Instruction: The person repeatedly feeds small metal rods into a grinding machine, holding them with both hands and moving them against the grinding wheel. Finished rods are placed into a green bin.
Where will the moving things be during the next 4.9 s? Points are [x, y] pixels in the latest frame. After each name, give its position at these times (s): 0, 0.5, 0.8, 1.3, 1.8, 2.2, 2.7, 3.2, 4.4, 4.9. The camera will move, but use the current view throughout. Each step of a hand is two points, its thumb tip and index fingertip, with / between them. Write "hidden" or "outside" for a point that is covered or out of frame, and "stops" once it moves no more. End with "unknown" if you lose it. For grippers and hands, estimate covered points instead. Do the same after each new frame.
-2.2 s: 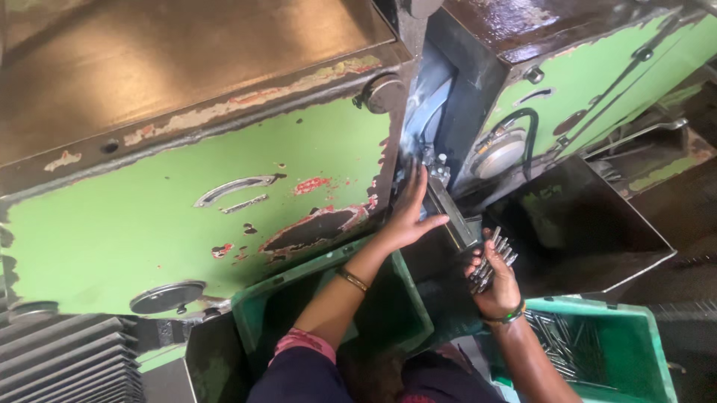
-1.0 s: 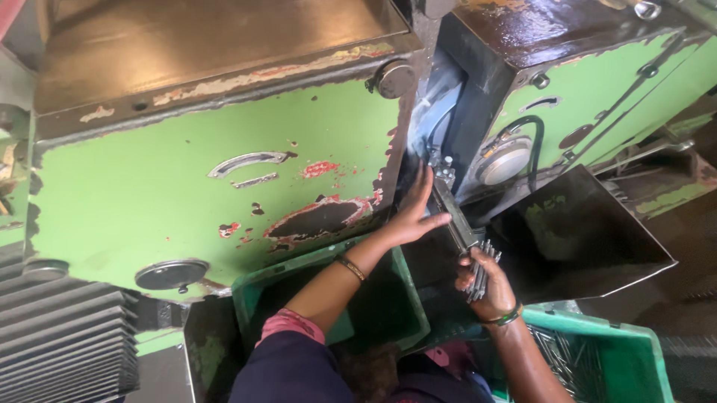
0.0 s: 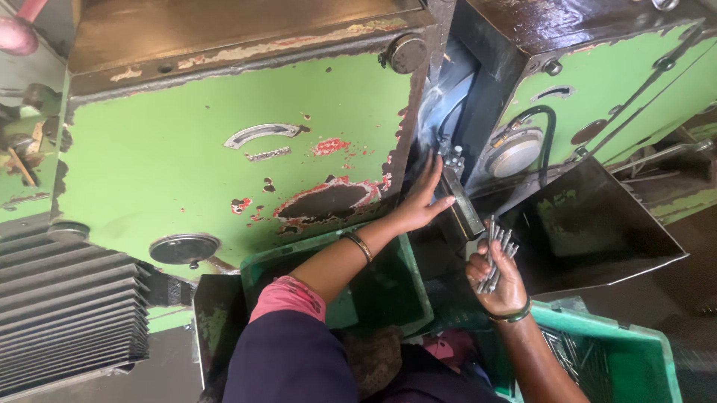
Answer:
left hand: [453, 202]/[438, 156] [460, 221]/[436, 156] [450, 193]/[439, 155] [459, 216]/[439, 153] [453, 203]/[441, 157] [459, 223]/[438, 156] [456, 197]/[442, 155] [461, 218]/[443, 156] [452, 199]/[440, 158] [462, 229]/[439, 157]
right hand: [499, 246]/[489, 229] [493, 234]/[480, 240] [493, 239]/[488, 228] [496, 243]/[491, 228] [489, 238]/[481, 249] [484, 239]/[470, 245] [490, 242]/[485, 241] [494, 239]/[488, 238] [495, 242]/[486, 231] [498, 238]/[490, 227]

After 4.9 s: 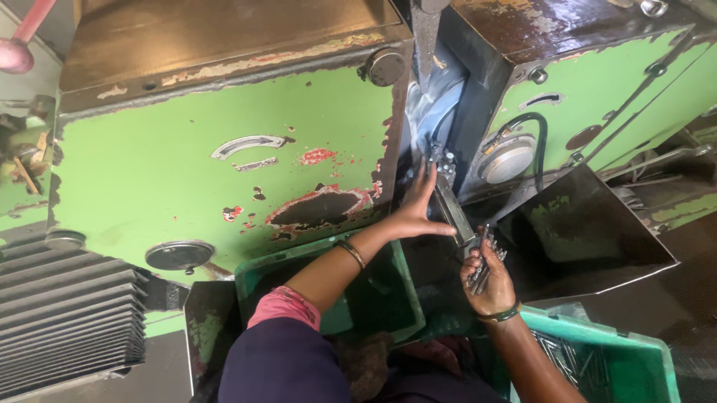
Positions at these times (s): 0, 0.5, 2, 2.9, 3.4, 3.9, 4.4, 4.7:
left hand: [453, 234]/[430, 161] [447, 213]/[433, 162] [454, 235]/[433, 161] [451, 230]/[432, 163] [443, 199]/[436, 163] [453, 224]/[434, 160] [447, 209]/[434, 163] [453, 227]/[433, 162]
right hand: [489, 243]/[482, 232] [491, 241]/[476, 238] [479, 249]/[471, 236] [475, 255]/[470, 252] [480, 248]/[474, 243] [494, 243]/[484, 236] [479, 255]/[474, 227] [476, 248]/[467, 229]

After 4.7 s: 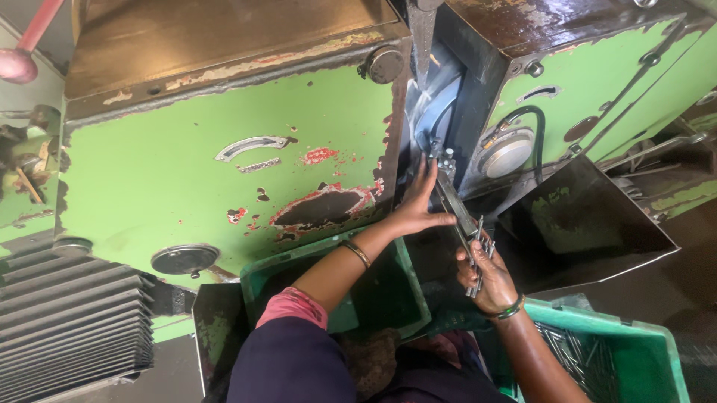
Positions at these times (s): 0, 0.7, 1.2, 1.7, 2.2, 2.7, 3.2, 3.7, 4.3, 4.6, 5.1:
bunch of small metal rods: [479, 255] [485, 261] [486, 256] [481, 262] [480, 262] [484, 258] [489, 258] [483, 260] [485, 255] [497, 252] [496, 250]
left hand: [454, 222]/[432, 158] [451, 205]/[434, 159] [450, 217]/[432, 159] [447, 205]/[435, 160] [449, 212]/[431, 160] [455, 235]/[429, 158] [450, 213]/[433, 159] [452, 215]/[433, 157] [445, 195]/[436, 160] [455, 235]/[430, 160] [450, 213]/[433, 160]
right hand: [477, 243]/[468, 224] [488, 238]/[484, 241] [486, 247]/[481, 218] [475, 252]/[472, 219] [480, 240]/[468, 224] [486, 237]/[484, 221] [493, 237]/[482, 235] [477, 248]/[474, 248] [486, 245]/[492, 236] [494, 241]/[503, 230] [502, 242]/[497, 237]

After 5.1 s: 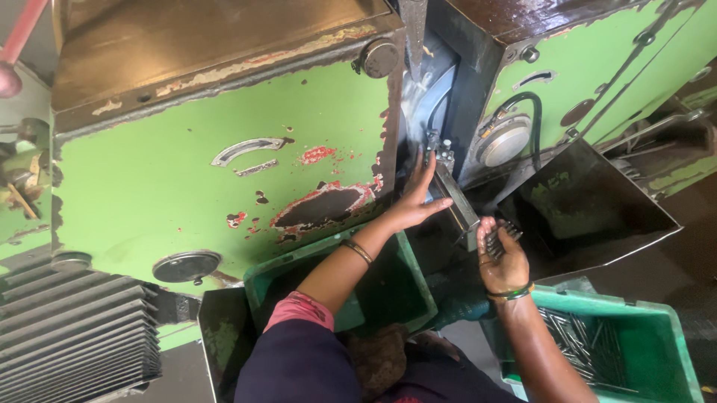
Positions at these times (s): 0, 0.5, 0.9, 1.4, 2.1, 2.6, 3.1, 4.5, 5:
bunch of small metal rods: [500, 238] [487, 234] [481, 242] [495, 236] [494, 235] [478, 241] [496, 239] [474, 237] [493, 236]
left hand: [451, 204]/[431, 151] [445, 192]/[431, 149] [455, 218]/[428, 149] [459, 214]/[430, 150] [449, 198]/[431, 150] [456, 221]/[428, 150] [448, 190]/[432, 150] [456, 218]/[429, 152] [457, 203]/[436, 154]
right hand: [505, 230]/[500, 225] [487, 238]/[481, 209] [483, 231]/[471, 231] [493, 229]/[492, 215] [501, 227]/[489, 212] [477, 234]/[469, 211] [494, 233]/[493, 216] [481, 229]/[467, 211] [496, 235]/[493, 219]

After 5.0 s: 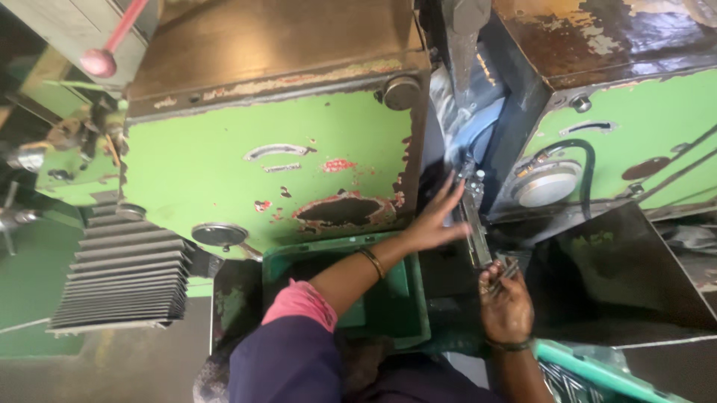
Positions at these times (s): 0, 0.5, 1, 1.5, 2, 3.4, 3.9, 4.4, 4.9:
bunch of small metal rods: [503, 276] [510, 277] [486, 269] [479, 270] [495, 275] [475, 274] hidden hidden hidden
left hand: [471, 233]/[464, 178] [470, 244]/[463, 180] [462, 227]/[457, 178] [461, 261]/[453, 177] [464, 233]/[457, 178] [464, 247]/[455, 178] [464, 261]/[454, 176] [464, 236]/[458, 178] [460, 219]/[458, 175]
right hand: [506, 276]/[508, 259] [520, 274]/[512, 264] [488, 275]/[487, 246] [481, 268]/[478, 249] [499, 268]/[490, 255] [491, 262]/[484, 250] [498, 264]/[490, 250] [500, 264]/[489, 249] [532, 312]/[515, 281]

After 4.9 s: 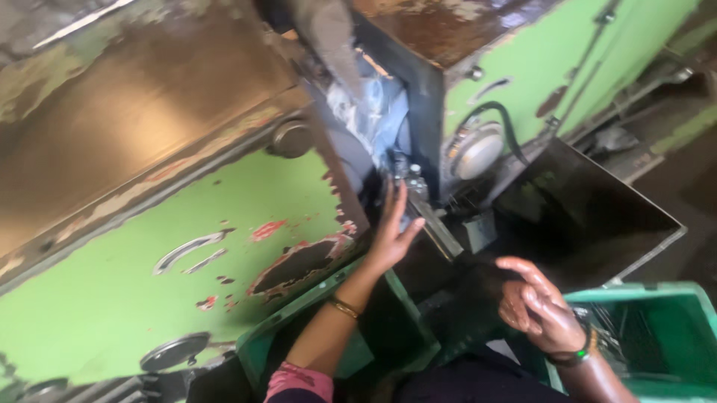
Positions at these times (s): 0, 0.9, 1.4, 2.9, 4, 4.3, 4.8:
bunch of small metal rods: hidden hidden hidden hidden [548, 307] [549, 310] [584, 338]
left hand: [422, 222]/[402, 181] [361, 305]/[374, 259] [339, 289]/[352, 269] [351, 298]/[371, 279] [354, 305]/[372, 288] [356, 302]/[371, 287] [348, 300]/[362, 282]
right hand: [530, 289]/[500, 264] [590, 347]/[605, 327] [546, 340]/[570, 305] [541, 309]/[551, 297] [545, 306]/[548, 300] [544, 305]/[549, 300] [570, 334]/[563, 334]

